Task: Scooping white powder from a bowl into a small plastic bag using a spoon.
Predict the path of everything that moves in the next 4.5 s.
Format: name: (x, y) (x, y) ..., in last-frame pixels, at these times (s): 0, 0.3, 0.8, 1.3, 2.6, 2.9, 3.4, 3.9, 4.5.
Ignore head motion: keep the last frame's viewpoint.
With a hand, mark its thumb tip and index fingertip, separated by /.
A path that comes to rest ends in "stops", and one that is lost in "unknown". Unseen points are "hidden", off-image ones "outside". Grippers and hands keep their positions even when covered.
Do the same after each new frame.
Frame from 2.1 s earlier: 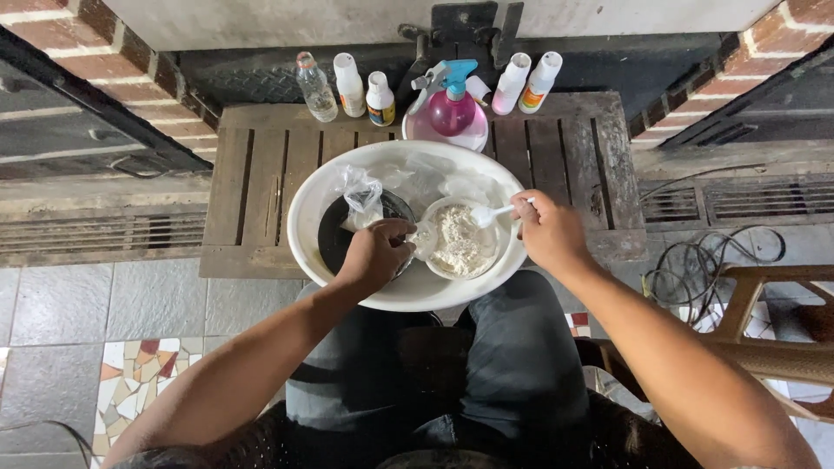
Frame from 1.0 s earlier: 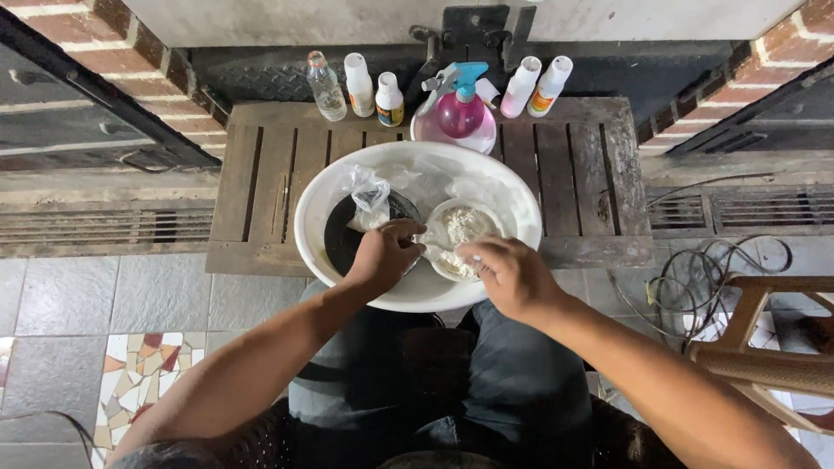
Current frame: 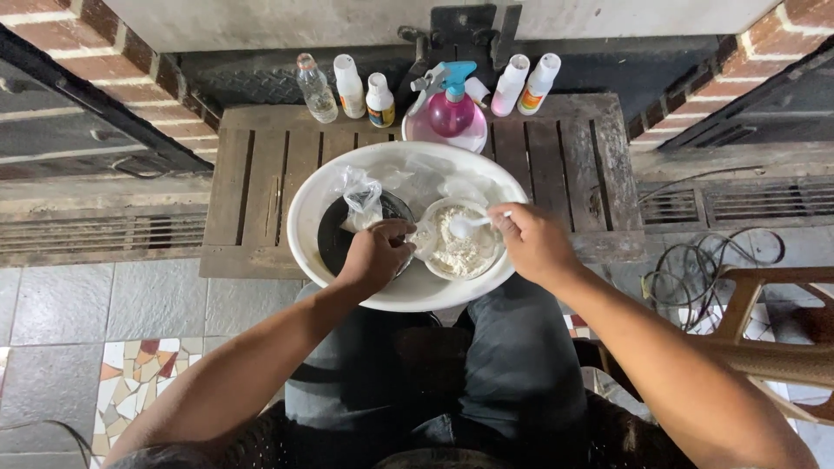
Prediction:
white plastic spoon: (478, 223) (491, 214) (495, 209) (499, 208) (494, 215) (495, 215) (500, 211) (449, 242) (487, 210)
right hand: (496, 218)/(492, 215) (505, 210)/(498, 206) (516, 200)/(509, 202) (526, 195)/(514, 201) (503, 213)/(500, 211) (508, 206)/(501, 210) (530, 194)/(517, 202) (474, 246)/(459, 242) (503, 213)/(495, 208)

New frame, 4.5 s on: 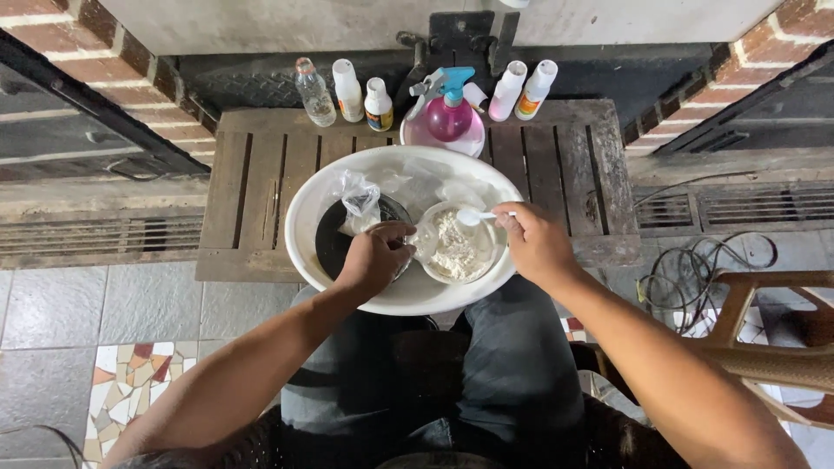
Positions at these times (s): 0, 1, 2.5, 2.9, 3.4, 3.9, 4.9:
white plastic spoon: (485, 215) (445, 248) (478, 227) (488, 222) (489, 222) (492, 221) (439, 246)
right hand: (500, 217)/(492, 213) (468, 254)/(456, 254) (496, 227)/(484, 224) (501, 222)/(495, 218) (501, 220)/(497, 216) (504, 213)/(501, 212) (468, 252)/(452, 246)

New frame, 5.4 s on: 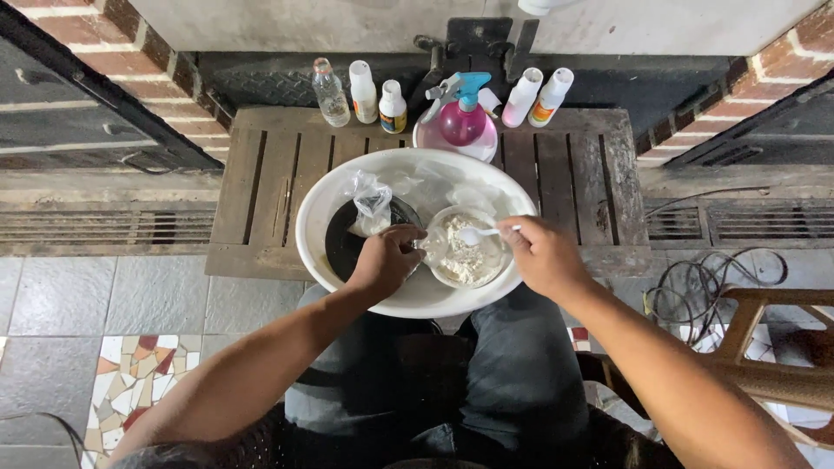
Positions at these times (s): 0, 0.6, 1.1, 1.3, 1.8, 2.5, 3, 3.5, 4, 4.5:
white plastic spoon: (486, 233) (508, 224) (509, 224) (511, 221) (477, 235) (500, 226) (508, 221) (512, 219) (478, 236) (461, 265)
right hand: (504, 231)/(500, 227) (524, 218)/(517, 217) (526, 215)/(518, 219) (534, 208)/(523, 214) (510, 226)/(496, 228) (512, 222)/(507, 221) (523, 214)/(517, 215) (534, 209)/(526, 213) (505, 226)/(495, 229) (476, 270)/(470, 278)

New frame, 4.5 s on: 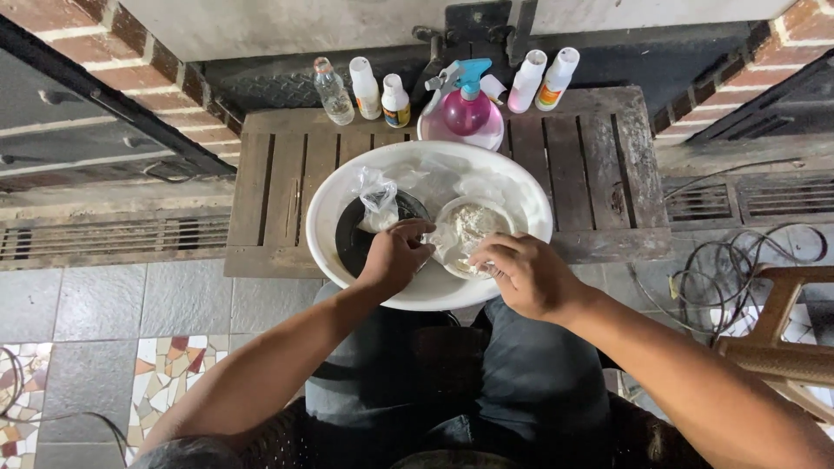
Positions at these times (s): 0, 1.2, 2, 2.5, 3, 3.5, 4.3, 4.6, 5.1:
white plastic spoon: (467, 255) (496, 223) (511, 215) (515, 218) (516, 218) (521, 209) (511, 218) stops
right hand: (482, 260)/(476, 269) (510, 220)/(507, 218) (525, 212)/(519, 209) (522, 214)/(521, 211) (527, 208)/(525, 208) (556, 188)/(541, 200) (522, 210)/(521, 207) stops

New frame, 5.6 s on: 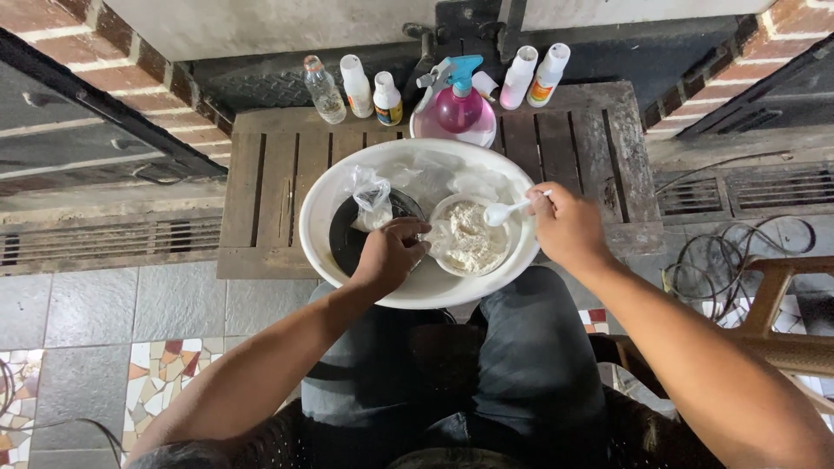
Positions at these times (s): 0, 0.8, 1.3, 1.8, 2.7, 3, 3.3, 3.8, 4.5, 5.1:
white plastic spoon: (513, 208) (501, 215) (508, 209) (513, 206) (502, 213) (498, 218) (501, 214) (504, 211) stops
right hand: (533, 194)/(529, 198) (511, 211)/(507, 207) (518, 202)/(513, 202) (534, 191)/(526, 202) (519, 203)/(511, 205) (513, 207)/(510, 210) (514, 208)/(511, 207) (518, 203)/(514, 204) stops

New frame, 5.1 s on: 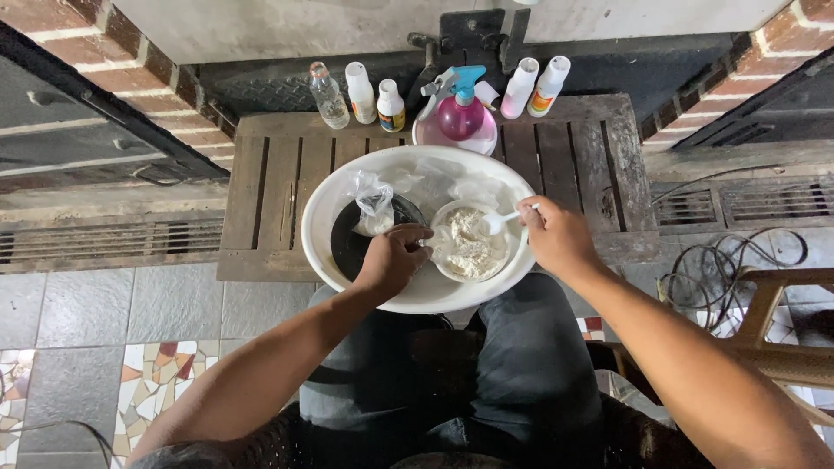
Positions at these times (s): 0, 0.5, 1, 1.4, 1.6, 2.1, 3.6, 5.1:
white plastic spoon: (508, 218) (520, 211) (481, 232) (503, 213) (490, 223) (508, 216) (516, 213) (496, 231)
right hand: (521, 207)/(515, 211) (547, 194)/(535, 202) (495, 233)/(490, 230) (521, 206)/(514, 205) (510, 227)/(496, 224) (521, 211)/(518, 208) (536, 198)/(527, 209) (533, 241)/(527, 232)

